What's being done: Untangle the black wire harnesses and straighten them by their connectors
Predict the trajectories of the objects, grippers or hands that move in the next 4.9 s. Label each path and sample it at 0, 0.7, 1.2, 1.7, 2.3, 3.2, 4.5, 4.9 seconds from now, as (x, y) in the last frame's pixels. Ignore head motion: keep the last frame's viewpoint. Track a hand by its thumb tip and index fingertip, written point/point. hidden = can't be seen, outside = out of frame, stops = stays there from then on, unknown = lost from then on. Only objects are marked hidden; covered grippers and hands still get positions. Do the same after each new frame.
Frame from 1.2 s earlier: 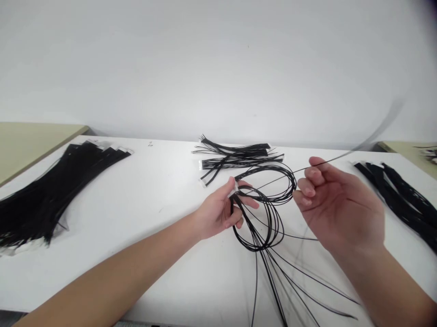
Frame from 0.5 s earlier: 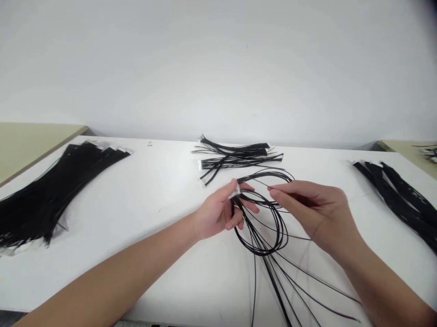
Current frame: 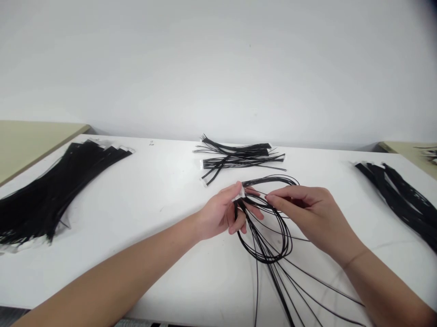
looped black wire harness with white connectors: (265, 219) (266, 223) (268, 225) (257, 207) (256, 205) (259, 213) (260, 220) (261, 223)
left hand: (241, 182)/(259, 197) (248, 190)/(264, 205) (250, 190)/(264, 208) (230, 175)/(247, 181) (227, 173)/(246, 180) (233, 177)/(252, 187) (239, 182)/(241, 194) (243, 183)/(244, 194)
right hand: (271, 199)/(266, 206) (274, 199)/(276, 213) (266, 199)/(261, 203) (282, 184)/(295, 182) (263, 206)/(261, 215) (315, 175)/(301, 176) (276, 194)/(275, 199) (275, 200)/(276, 209)

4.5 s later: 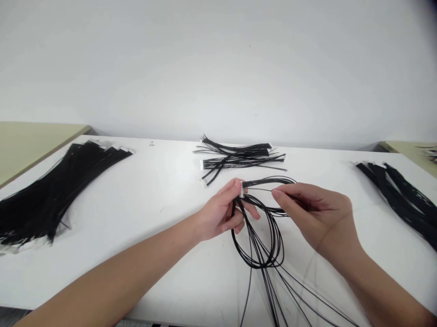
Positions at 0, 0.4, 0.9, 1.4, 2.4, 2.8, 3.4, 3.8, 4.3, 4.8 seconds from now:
looped black wire harness with white connectors: (260, 221) (262, 223) (263, 225) (265, 227) (262, 217) (261, 212) (262, 213) (262, 211) (262, 211) (262, 214)
right hand: (277, 195)/(275, 199) (275, 201)/(276, 209) (278, 198)/(278, 204) (274, 200)/(266, 196) (275, 199)/(278, 195) (256, 213)/(252, 217) (255, 209)/(249, 208) (312, 174)/(302, 175) (360, 158)/(357, 149) (270, 198)/(272, 206)

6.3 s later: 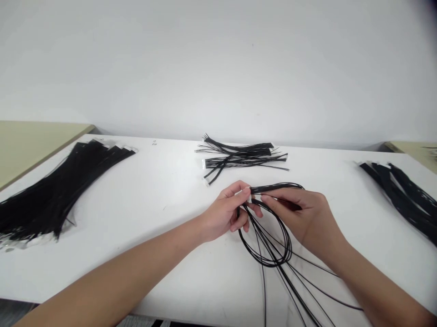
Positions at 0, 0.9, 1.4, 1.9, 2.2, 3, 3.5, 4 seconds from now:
looped black wire harness with white connectors: (268, 224) (259, 207) (266, 216) (270, 218) (269, 216) (267, 210) (266, 212) (268, 217)
left hand: (250, 188)/(248, 197) (233, 175)/(249, 188) (241, 180)/(250, 194) (245, 182)/(246, 195) (243, 181)/(246, 194) (239, 179)/(244, 191) (242, 179)/(241, 192) (245, 182)/(244, 194)
right hand: (266, 199)/(263, 202) (267, 210)/(265, 206) (256, 206)/(247, 203) (255, 204)/(250, 204) (258, 200)/(251, 201) (380, 157)/(363, 166) (287, 197)/(283, 196) (277, 201)/(273, 207)

